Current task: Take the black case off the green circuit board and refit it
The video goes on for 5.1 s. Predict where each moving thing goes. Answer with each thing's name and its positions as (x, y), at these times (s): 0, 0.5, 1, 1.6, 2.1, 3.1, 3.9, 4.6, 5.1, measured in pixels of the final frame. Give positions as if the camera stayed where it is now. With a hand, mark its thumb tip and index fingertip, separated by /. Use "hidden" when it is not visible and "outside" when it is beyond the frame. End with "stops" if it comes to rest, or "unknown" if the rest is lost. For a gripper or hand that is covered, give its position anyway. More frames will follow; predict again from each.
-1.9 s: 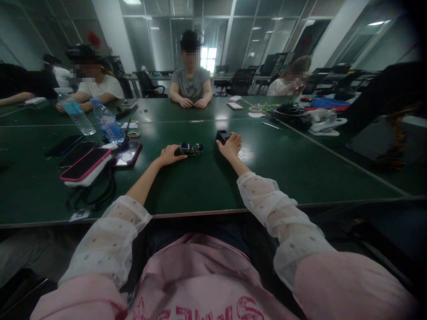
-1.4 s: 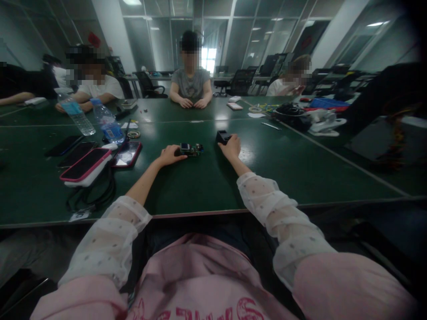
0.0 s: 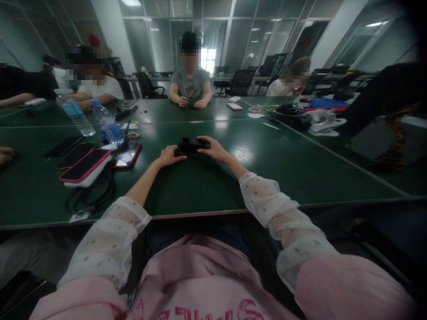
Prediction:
black plastic case: (193, 144) (194, 145) (193, 149) (193, 149) (192, 149) (192, 149) (193, 143) (216, 131) (221, 139)
right hand: (198, 151)/(197, 139) (199, 153)/(196, 140) (199, 157)/(196, 144) (199, 157)/(196, 144) (199, 157)/(196, 144) (198, 157)/(196, 144) (199, 153)/(199, 139) (214, 136)/(222, 131) (219, 144)/(228, 137)

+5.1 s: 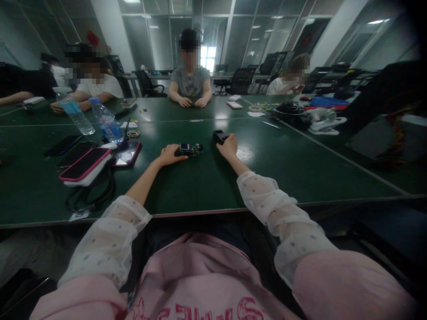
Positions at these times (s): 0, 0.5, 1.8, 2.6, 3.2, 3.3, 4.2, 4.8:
black plastic case: (220, 138) (220, 137) (217, 133) (194, 140) (190, 149) stops
right hand: (218, 143)/(227, 135) (217, 141)/(227, 133) (218, 140)/(225, 132) (199, 145)/(198, 134) (195, 154)/(194, 143) stops

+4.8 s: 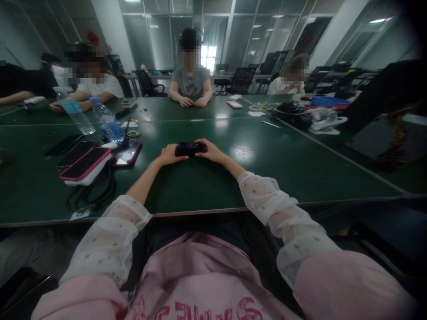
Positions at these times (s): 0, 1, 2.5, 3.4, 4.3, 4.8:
black plastic case: (191, 148) (194, 141) (215, 137) (196, 137) (190, 149) (191, 147)
right hand: (196, 155)/(195, 143) (198, 148)/(200, 136) (209, 139)/(221, 133) (200, 143)/(201, 132) (197, 157)/(194, 143) (196, 156)/(195, 142)

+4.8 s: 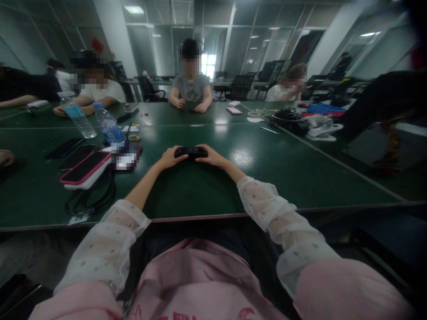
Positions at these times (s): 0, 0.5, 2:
right hand: (197, 161)/(195, 147) (197, 160)/(195, 148) (205, 141)/(199, 145)

